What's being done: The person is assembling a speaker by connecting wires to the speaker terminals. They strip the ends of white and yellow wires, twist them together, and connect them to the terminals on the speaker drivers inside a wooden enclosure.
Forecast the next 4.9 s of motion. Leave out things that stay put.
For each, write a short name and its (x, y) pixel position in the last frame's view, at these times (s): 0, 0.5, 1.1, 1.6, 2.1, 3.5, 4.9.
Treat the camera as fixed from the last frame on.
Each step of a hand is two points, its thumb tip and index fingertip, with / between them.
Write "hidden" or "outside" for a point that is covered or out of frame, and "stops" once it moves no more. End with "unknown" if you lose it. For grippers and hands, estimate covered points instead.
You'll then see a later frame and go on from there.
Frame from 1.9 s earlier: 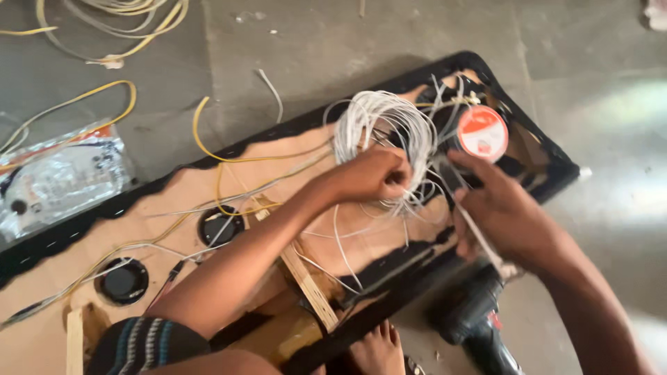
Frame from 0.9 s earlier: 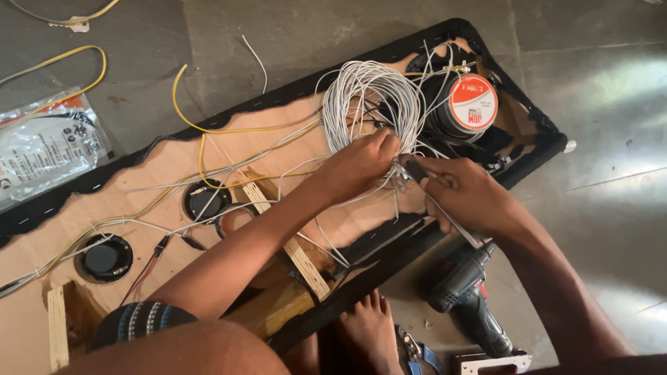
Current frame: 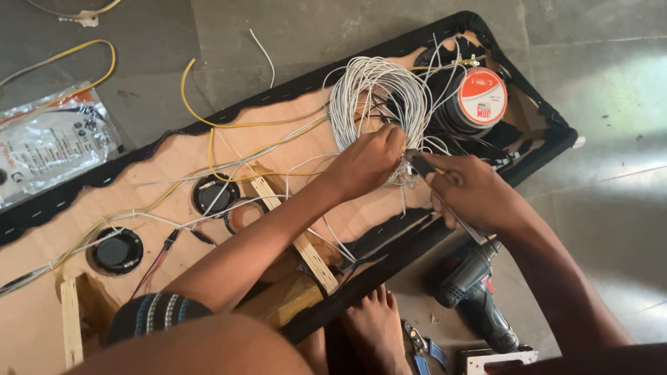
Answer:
coil of white wire: (379, 104) (380, 104) (379, 102) (378, 106) (378, 105) (394, 114) (231, 110)
flat metal blade tool: (447, 199) (448, 199) (441, 193) (441, 199) (484, 182) (468, 156) (312, 141)
left hand: (392, 152)/(394, 143) (396, 150)/(394, 143) (397, 149)/(392, 142) (395, 145)/(393, 139) (405, 149)/(406, 142) (403, 114)/(395, 120) (285, 137)/(283, 131)
right hand: (432, 178)/(415, 158) (432, 179)/(416, 154) (425, 176)/(411, 154) (428, 178)/(410, 151) (475, 163)/(467, 136) (436, 152)/(461, 131) (309, 147)/(309, 139)

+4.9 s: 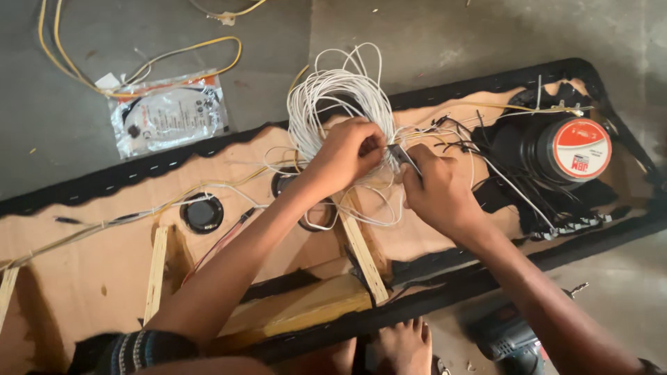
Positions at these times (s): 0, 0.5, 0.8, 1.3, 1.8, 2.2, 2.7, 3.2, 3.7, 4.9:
coil of white wire: (340, 120) (341, 116) (341, 115) (345, 113) (342, 115) (347, 122) (347, 117) (354, 124) (366, 126) (337, 125)
flat metal blade tool: (409, 161) (401, 158) (396, 152) (396, 147) (393, 145) (397, 152) (395, 145) (437, 156) hidden hidden
left hand: (381, 153)/(381, 147) (379, 154)/(377, 147) (377, 149)/(377, 148) (379, 142)/(378, 139) (382, 143)/(378, 142) (383, 146)/(380, 144) (383, 146)/(380, 143) (377, 138)/(373, 136) (345, 103)/(340, 103) (296, 133)/(288, 128)
right hand: (405, 167)/(406, 159) (399, 164)/(399, 149) (397, 163)/(398, 155) (399, 161)/(394, 151) (401, 159)/(400, 147) (398, 158)/(397, 150) (403, 165)/(404, 152) (406, 235)/(408, 225) (383, 330)/(379, 303) (374, 276)/(377, 252)

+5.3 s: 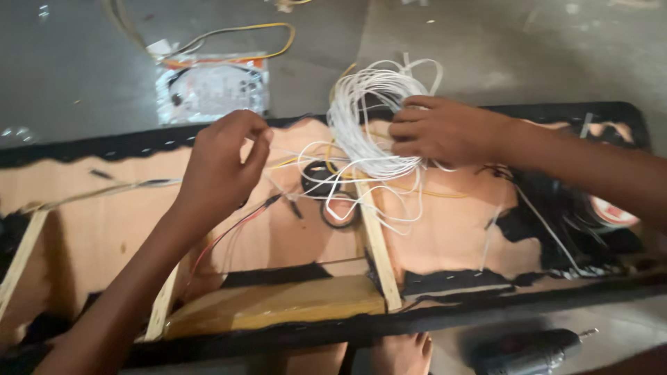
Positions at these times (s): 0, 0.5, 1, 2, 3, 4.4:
coil of white wire: (377, 120) (485, 28) (564, 80) outside (617, 32) hidden
left hand: (267, 137)/(259, 136) (358, 193)/(346, 150) (380, 107)/(374, 120) (340, 86)/(335, 99) (500, 64)/(494, 67) (385, 134)/(388, 107)
right hand: (427, 165)/(398, 155) (523, 66)/(518, 7) (579, 96)/(582, 56) (657, 93)/outside (513, 78)/(516, 64) (400, 345)/(404, 332)

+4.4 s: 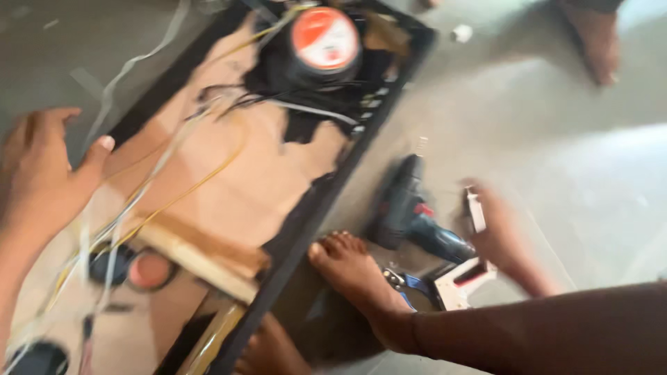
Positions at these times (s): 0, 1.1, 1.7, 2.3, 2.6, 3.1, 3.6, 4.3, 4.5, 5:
flat metal blade tool: (475, 210) (491, 188) stops
blue-handled wire cutter: (409, 285) (409, 285) (298, 18) outside (318, 1) outside (342, 119) (262, 4) (252, 45) (247, 19)
left hand: (110, 147)/(78, 120) (146, 107)/(126, 79) (161, 29)/(152, 30) (261, 7)/outside (290, 34)/(293, 32) (207, 39)/(212, 45) (239, 38)/(238, 27) outside outside/(196, 6) (191, 12)/(199, 18)
right hand: (340, 273)/(338, 260) (348, 261)/(342, 248) (317, 44)/(289, 14) (337, 8)/outside (327, 34)/(308, 8) outside (357, 116)/(354, 103) (268, 32)/(248, 4) (255, 65)/(237, 47) (248, 39)/(246, 45)

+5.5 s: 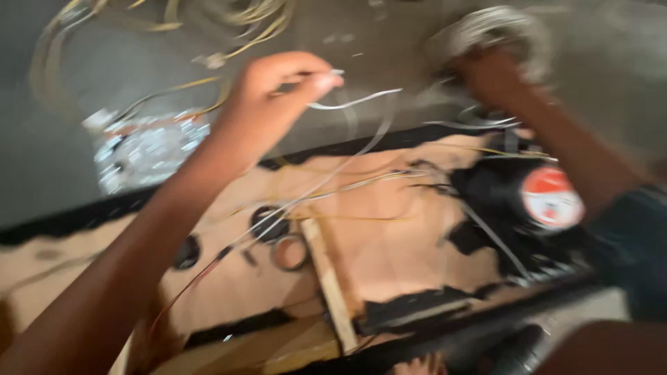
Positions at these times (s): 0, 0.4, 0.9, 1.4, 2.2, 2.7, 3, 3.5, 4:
coil of white wire: (495, 44) (553, 62) stops
blue-handled wire cutter: (453, 75) (428, 75) (445, 79) stops
yellow wire lead: (293, 163) (293, 163) (293, 163) (293, 163) (293, 163) (293, 163) (293, 163) (304, 163) (359, 143)
yellow wire lead: (391, 218) (391, 218) (391, 218) (391, 218) (391, 218) (377, 176) (411, 149) (466, 105) (466, 105)
length of white wire: (365, 146) (369, 149) (379, 135) (376, 107) (408, 148) (408, 148) (408, 148) (380, 160) (431, 157)
left hand: (324, 85)/(331, 86) (292, 120)/(281, 75) (249, 248)/(242, 241) (296, 210)/(313, 196) (344, 235)/(343, 226) (337, 186)/(340, 176) unknown
right hand: (473, 79)/(461, 67) (444, 99)/(439, 69) (347, 214)/(327, 199) (365, 184)/(368, 172) outside (524, 359)/(542, 362) (540, 355)/(544, 317) (390, 133)/(389, 104) (489, 106)/(490, 83)

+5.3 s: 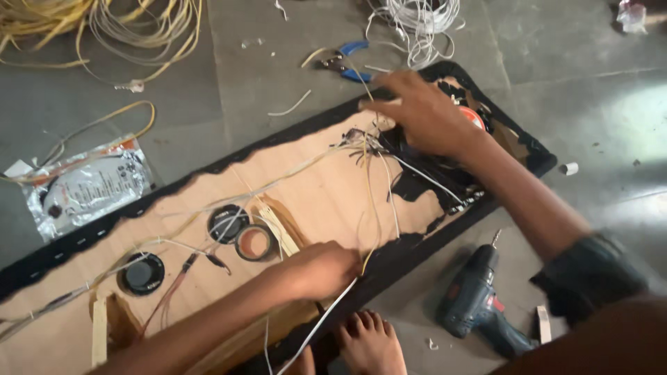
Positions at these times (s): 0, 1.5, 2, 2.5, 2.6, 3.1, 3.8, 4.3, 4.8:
yellow wire lead: (373, 234) (358, 200) (371, 226) (366, 210) (360, 212) (378, 219) (374, 227) stops
yellow wire lead: (365, 89) (366, 220) (365, 250) (405, 242) (378, 295) (378, 253) (380, 262) (367, 266) (367, 266)
length of white wire: (333, 304) (361, 263) (373, 201) (374, 201) (370, 209) (388, 232) (308, 320) stops
left hand: (355, 274)/(350, 275) (365, 242)/(361, 252) (385, 259)/(379, 262) (401, 243)/(410, 238) (398, 245)/(408, 237) (380, 266)/(383, 261) (141, 229)/(124, 248) (188, 263)/(187, 267) (212, 262)/(204, 249)
right hand: (345, 342)/(343, 329) (386, 255)/(387, 260) (387, 174)/(395, 170) (407, 227)/(410, 220) (394, 227)/(397, 223) (381, 238)/(393, 243) (340, 299)/(344, 282) (344, 341)/(343, 321) (343, 343)/(342, 322)

